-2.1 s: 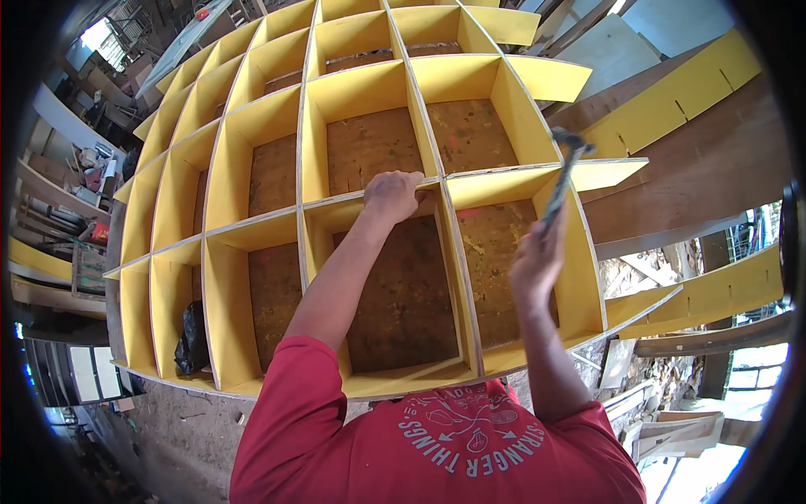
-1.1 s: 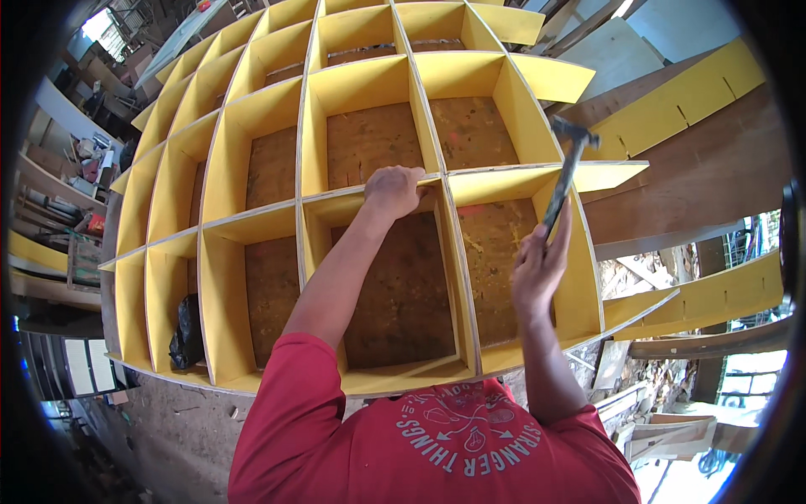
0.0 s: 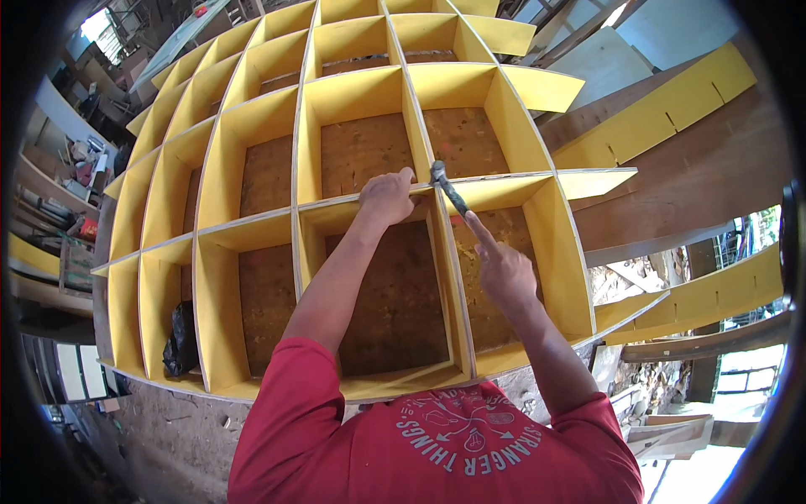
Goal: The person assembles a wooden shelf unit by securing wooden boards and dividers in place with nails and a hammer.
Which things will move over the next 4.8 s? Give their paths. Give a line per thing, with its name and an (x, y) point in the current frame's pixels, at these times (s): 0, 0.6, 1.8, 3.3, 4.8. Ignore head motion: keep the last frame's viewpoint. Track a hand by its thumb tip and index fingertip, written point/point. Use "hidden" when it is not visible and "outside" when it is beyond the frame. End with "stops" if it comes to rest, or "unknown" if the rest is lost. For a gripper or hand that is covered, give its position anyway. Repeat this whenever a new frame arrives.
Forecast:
metal hammer: (452, 194) (515, 225) (524, 234) (252, 281) (183, 389)
left hand: (415, 199)/(407, 186) (413, 197)/(404, 190) (293, 249)/(291, 240) (231, 308)/(233, 306) (186, 408)/(188, 401)
right hand: (482, 253)/(473, 215) (516, 284)/(530, 250) (524, 281)/(537, 252) (263, 328)/(271, 301) (204, 430)/(206, 418)

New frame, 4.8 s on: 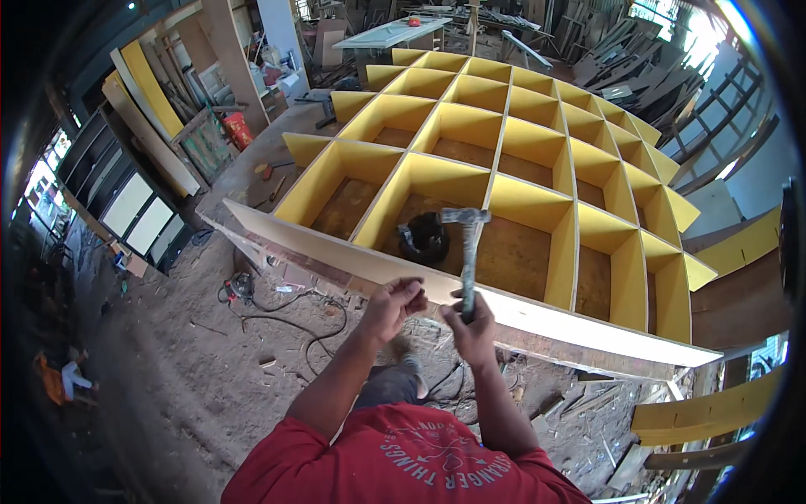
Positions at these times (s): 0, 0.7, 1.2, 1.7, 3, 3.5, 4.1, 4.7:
metal hammer: (469, 255) (221, 240) (176, 227) (146, 212) (211, 130) (233, 113) (192, 169) (213, 200)
left hand: (413, 284)/(419, 281) (227, 293)/(236, 291) (187, 259)/(193, 260) (159, 234)/(163, 232) (195, 149)/(198, 150) (228, 119)/(227, 123) (186, 167)/(191, 165) (211, 205)/(214, 203)
right hand: (442, 308)/(453, 298) (224, 283)/(233, 272) (184, 251)/(189, 238) (154, 225)/(157, 216) (199, 143)/(203, 143) (219, 124)/(226, 125) (190, 162)/(193, 165) (208, 259)/(210, 261)

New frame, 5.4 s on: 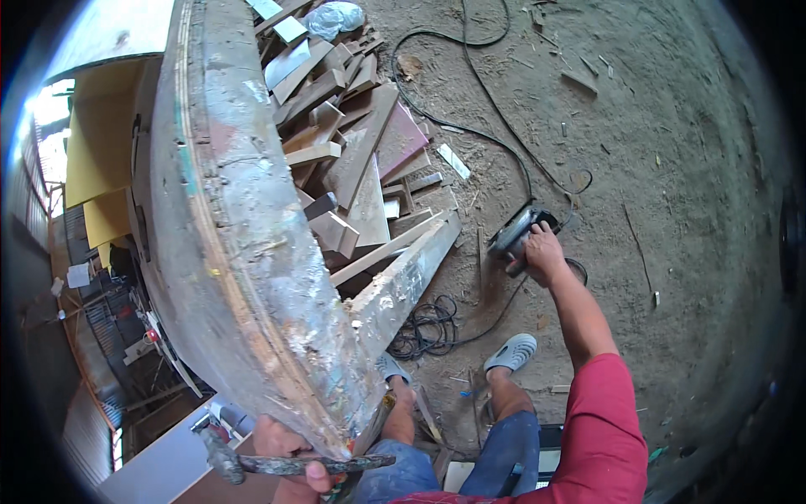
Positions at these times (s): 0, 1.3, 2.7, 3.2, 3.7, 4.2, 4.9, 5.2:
metal hammer: (277, 466) (319, 473) (200, 404) (162, 390) (152, 358) (137, 331) (98, 252) (85, 231)
left hand: (327, 472)/(306, 439) (363, 466)/(342, 459) (265, 439)/(268, 435) (187, 411)/(187, 404) (167, 374)/(168, 370) (143, 341)/(145, 335) (106, 274)/(105, 267) (97, 250)/(96, 245)
right hand: (528, 249)/(530, 247) (369, 239)/(370, 225) (221, 434)/(231, 430) (169, 402)/(173, 396) (159, 370)/(161, 367) (140, 337)/(142, 334) (102, 267)/(106, 267) (90, 244)/(94, 245)

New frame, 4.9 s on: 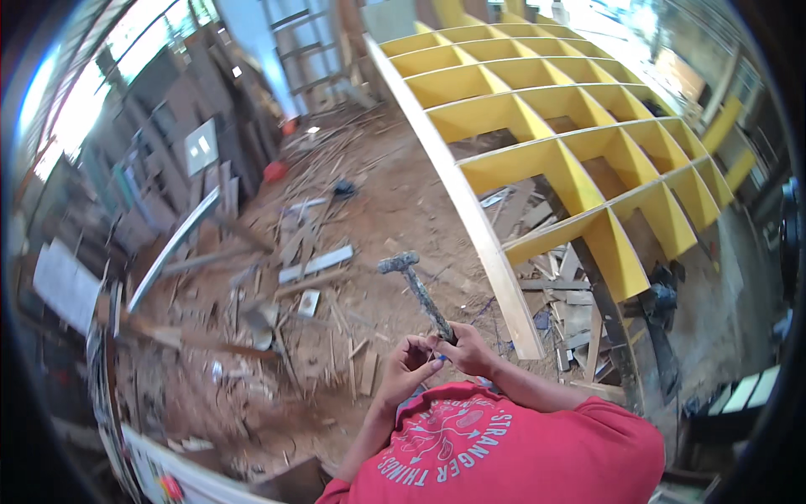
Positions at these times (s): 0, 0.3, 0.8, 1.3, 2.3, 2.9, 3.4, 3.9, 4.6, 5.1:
metal hammer: (422, 294) (461, 211) (512, 154) (557, 149) (562, 153) (559, 183) (567, 163) (563, 155) (566, 156) (575, 161)
left hand: (437, 365)/(430, 346) (423, 284)/(425, 271) (451, 163)/(449, 167) (517, 187)/(522, 188) (517, 190)/(517, 188) (561, 144)/(561, 143) stops
right hand: (428, 341)/(437, 346) (435, 252)/(430, 267) (505, 172)/(507, 182) (548, 162)/(554, 170) (551, 165)/(558, 179) (536, 187)/(530, 202) (546, 166)/(540, 180) (548, 163)/(546, 177) stops

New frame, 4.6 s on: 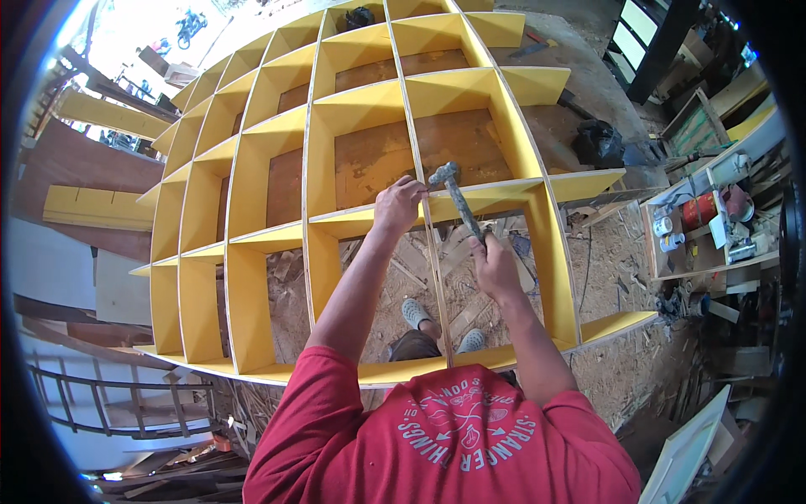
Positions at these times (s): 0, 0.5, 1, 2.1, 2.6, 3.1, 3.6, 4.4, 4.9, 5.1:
metal hammer: (458, 200) (482, 196) (463, 206) (458, 210) (459, 197) (502, 175) (463, 201) (448, 207) (444, 184) (447, 208)
left hand: (423, 194)/(425, 191) (425, 193)/(427, 191) (422, 195)/(424, 193) (441, 246)/(429, 228) stops
right hand: (472, 240)/(480, 246) (479, 238)/(483, 246) (474, 244)/(484, 250) (468, 242)/(477, 246) (472, 239)/(481, 239) (484, 233)/(487, 236) (482, 236)/(488, 234) (478, 228)/(488, 227) stops

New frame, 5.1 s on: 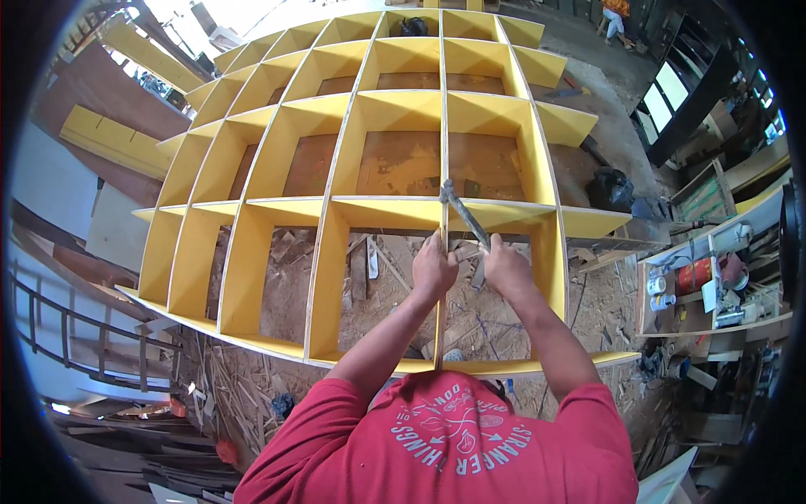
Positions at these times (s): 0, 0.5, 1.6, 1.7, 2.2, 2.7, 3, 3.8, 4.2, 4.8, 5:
metal hammer: (465, 214) (457, 198) (407, 229) (399, 228) (318, 216) (256, 206) (257, 205) (261, 214) (475, 316) hidden hidden
yellow wooden grid shelf: (358, 155) (358, 155) (358, 155) (358, 155) (358, 155) (358, 155) (358, 155) (358, 155) (358, 155) (321, 167) (325, 168)
left hand: (450, 250)/(442, 231) (447, 251)/(441, 234) (406, 294)/(403, 260) (400, 296)/(398, 261) (318, 286)/(330, 276) (238, 239)/(235, 245) (255, 250)/(243, 252) (252, 243)/(243, 251) (180, 326)/(191, 327) (253, 334)/(251, 331) (241, 326)/(251, 325)
right hand: (485, 243)/(499, 239) (478, 245)/(491, 238) (414, 287)/(417, 279) (405, 288)/(406, 281) (319, 273)/(322, 275) (263, 231)/(275, 227) (268, 228)/(280, 227) (264, 247)/(281, 250) (440, 345)/(451, 355) (464, 375)/(468, 365) (468, 380)/(469, 368)

